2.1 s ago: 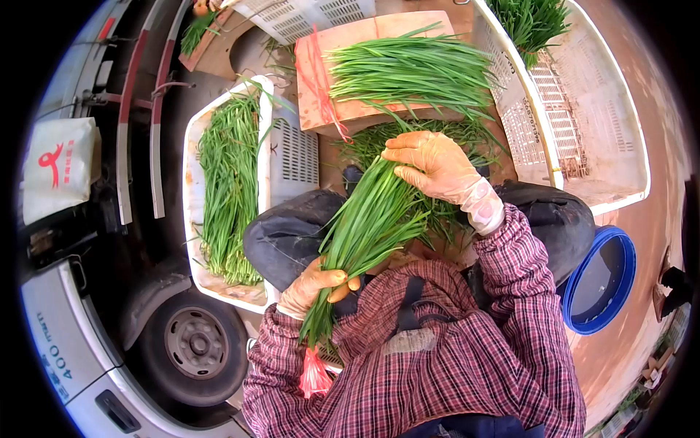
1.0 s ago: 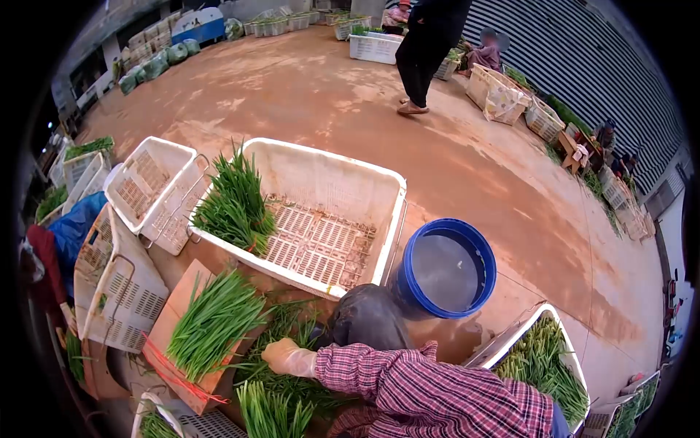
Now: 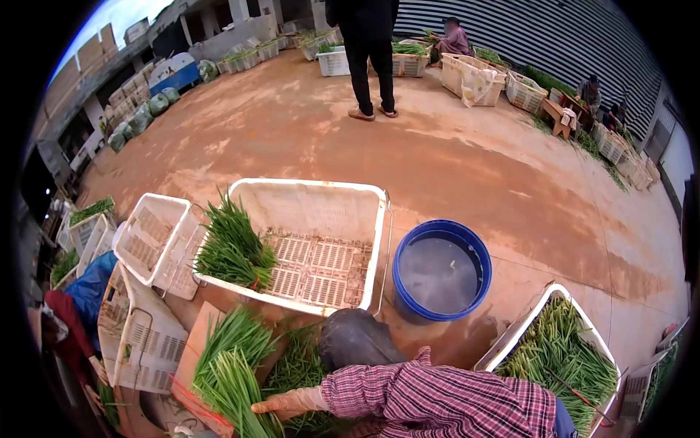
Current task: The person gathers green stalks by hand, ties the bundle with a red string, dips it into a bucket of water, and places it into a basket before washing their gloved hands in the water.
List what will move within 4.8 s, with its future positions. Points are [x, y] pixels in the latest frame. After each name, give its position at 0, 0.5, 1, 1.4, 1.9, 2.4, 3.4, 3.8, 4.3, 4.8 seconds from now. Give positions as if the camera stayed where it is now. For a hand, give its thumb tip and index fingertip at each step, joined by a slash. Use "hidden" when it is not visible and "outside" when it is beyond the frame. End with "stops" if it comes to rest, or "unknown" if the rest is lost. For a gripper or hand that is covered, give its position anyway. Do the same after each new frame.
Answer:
bunch of green stalks: [241, 400] [255, 407] [248, 407] [256, 425] [257, 428] [259, 437] [274, 435] [269, 432] [291, 434] outside
left hand: outside/[279, 435] [299, 432]/[294, 429] outside/[227, 431] [245, 427]/[242, 414] [238, 432]/[239, 418] outside/[239, 415] [235, 430]/[228, 411] [262, 433]/[255, 415] [285, 431]/[276, 414] [243, 429]/[240, 419]
right hand: [254, 402]/[246, 421] [244, 400]/[234, 400] [242, 413]/[233, 402] [252, 435]/[247, 419] [246, 430]/[251, 425] outside [263, 434]/[274, 429] [224, 405]/[238, 425] [214, 377]/[215, 387] [268, 399]/[255, 381]

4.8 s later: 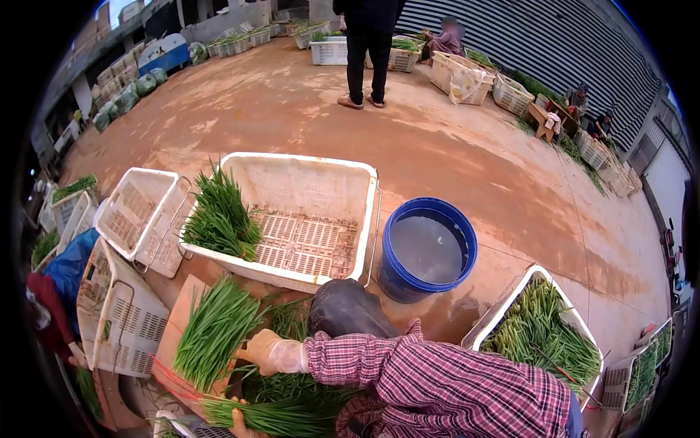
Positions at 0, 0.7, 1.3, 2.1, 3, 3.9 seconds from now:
bunch of green stalks: [273, 417] [249, 423] [246, 416] [249, 419] [242, 418] [220, 414]
left hand: [235, 408]/[230, 397] [199, 422]/[200, 406] [203, 415]/[205, 398] [209, 412]/[208, 402] [203, 415]/[195, 400] [197, 418]/[196, 400]
right hand: [262, 372]/[246, 353] [227, 416]/[231, 412] [225, 415]/[222, 397] [214, 405]/[221, 400] [215, 417]/[215, 403] [207, 406]/[202, 398]

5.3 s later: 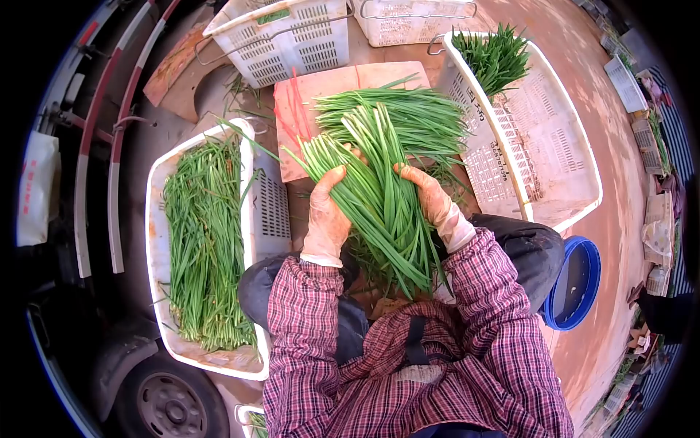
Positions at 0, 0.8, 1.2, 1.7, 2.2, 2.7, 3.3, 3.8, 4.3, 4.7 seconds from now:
bunch of green stalks: [380, 199] [374, 218] [362, 203] [358, 206] [364, 210] [366, 215] [364, 206] [363, 205] [361, 208] [367, 216]
left hand: [340, 169]/[349, 150] [348, 178]/[367, 145] [325, 163]/[338, 146] [327, 173]/[344, 148] [345, 175]/[357, 160] [363, 175]/[357, 158] [332, 167]/[339, 147] [347, 175]/[353, 152] [349, 169]/[350, 153] [361, 170]/[350, 150]
right hand: [403, 167]/[384, 166] [378, 181]/[358, 191] [376, 169]/[369, 162] [345, 191]/[359, 175] [358, 180]/[363, 186] [361, 130]/[352, 136] [382, 185]/[376, 175] [372, 168]/[372, 171] [353, 172]/[351, 177] [349, 161]/[354, 155]

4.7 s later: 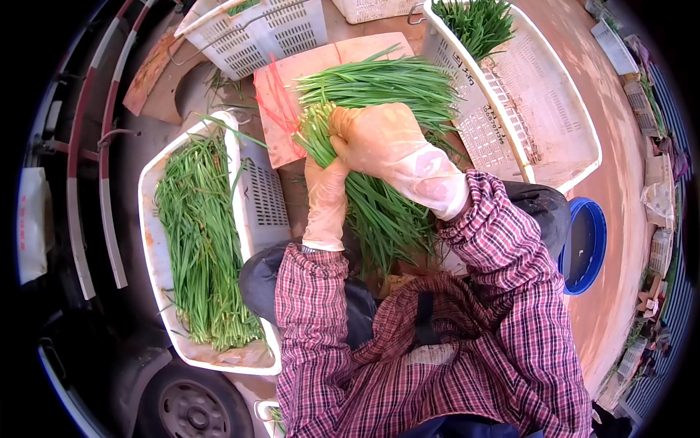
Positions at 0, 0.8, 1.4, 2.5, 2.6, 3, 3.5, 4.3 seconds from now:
bunch of green stalks: [363, 192] [344, 178] [348, 183] [345, 191] [345, 195] [346, 193] [352, 203] [350, 189]
left hand: [351, 144]/[337, 125] [293, 152]/[300, 115] [323, 140]/[310, 119] [268, 174]/[254, 129] [273, 176]/[258, 128] [305, 175]/[302, 124] [317, 175]/[318, 126] [325, 154]/[314, 119]
right hand: [337, 135]/[342, 129] [351, 183]/[350, 128] [350, 177]/[340, 132] [400, 182]/[392, 164] [391, 192]/[384, 181] [412, 142]/[415, 136] [407, 107]/[416, 106] [382, 191]/[385, 150]

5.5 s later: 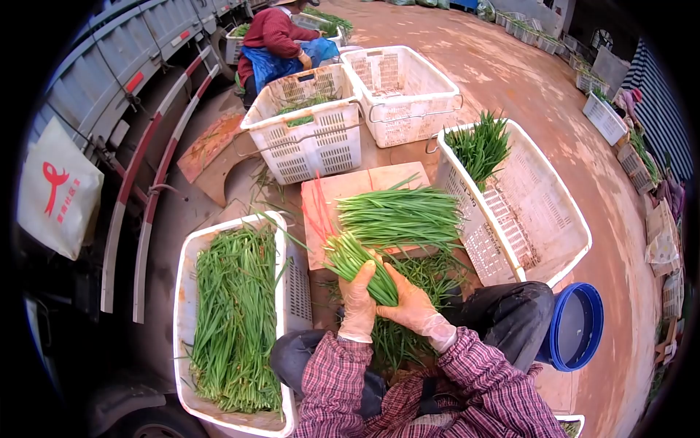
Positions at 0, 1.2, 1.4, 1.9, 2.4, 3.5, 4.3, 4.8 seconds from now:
bunch of green stalks: [380, 287] [382, 288] [383, 288] [384, 290] [380, 283] [439, 266] [428, 263] [429, 263]
left hand: [373, 264]/[360, 245] [372, 266]/[361, 249] [373, 266]/[362, 249] [378, 266]/[368, 255] [353, 263]/[349, 249] [309, 260]/[318, 257] [386, 264]/[368, 252] [376, 269]/[372, 270]
right hand: [374, 311]/[391, 263] [379, 302]/[387, 266] [379, 302]/[385, 267] [377, 307]/[379, 280] [379, 299]/[373, 265] [450, 285]/[436, 246] [442, 271]/[427, 238] [442, 277]/[428, 243]

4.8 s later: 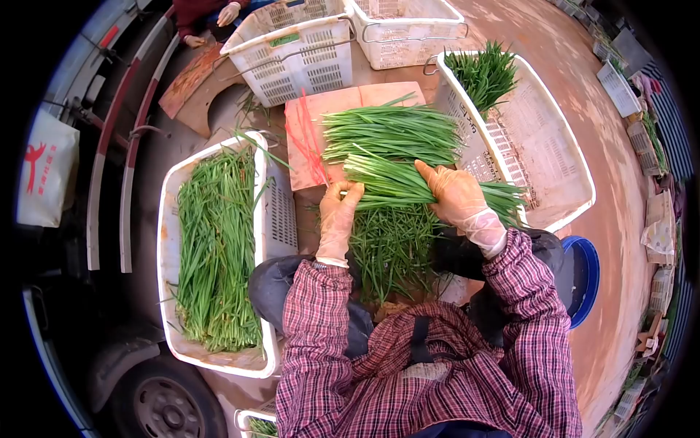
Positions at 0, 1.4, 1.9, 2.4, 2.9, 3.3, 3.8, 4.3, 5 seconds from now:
bunch of green stalks: [421, 184] [425, 179] [426, 182] [421, 183] [454, 154] [402, 160] [358, 203] [373, 207] [380, 209]
left hand: [361, 187]/[357, 189] [359, 187]/[357, 185] [360, 188]/[360, 186] [347, 185]/[351, 185] [315, 184]/[315, 188] [364, 185]/[349, 169] [334, 179]/[338, 168] [337, 179]/[343, 167] [352, 181]/[363, 172]
right hand: [436, 201]/[421, 161] [438, 197]/[429, 158] [439, 197]/[429, 160] [435, 197]/[423, 160] [468, 177]/[468, 142] [416, 182]/[418, 144] [360, 223]/[360, 170] [384, 192]/[370, 175] [383, 193]/[376, 192]

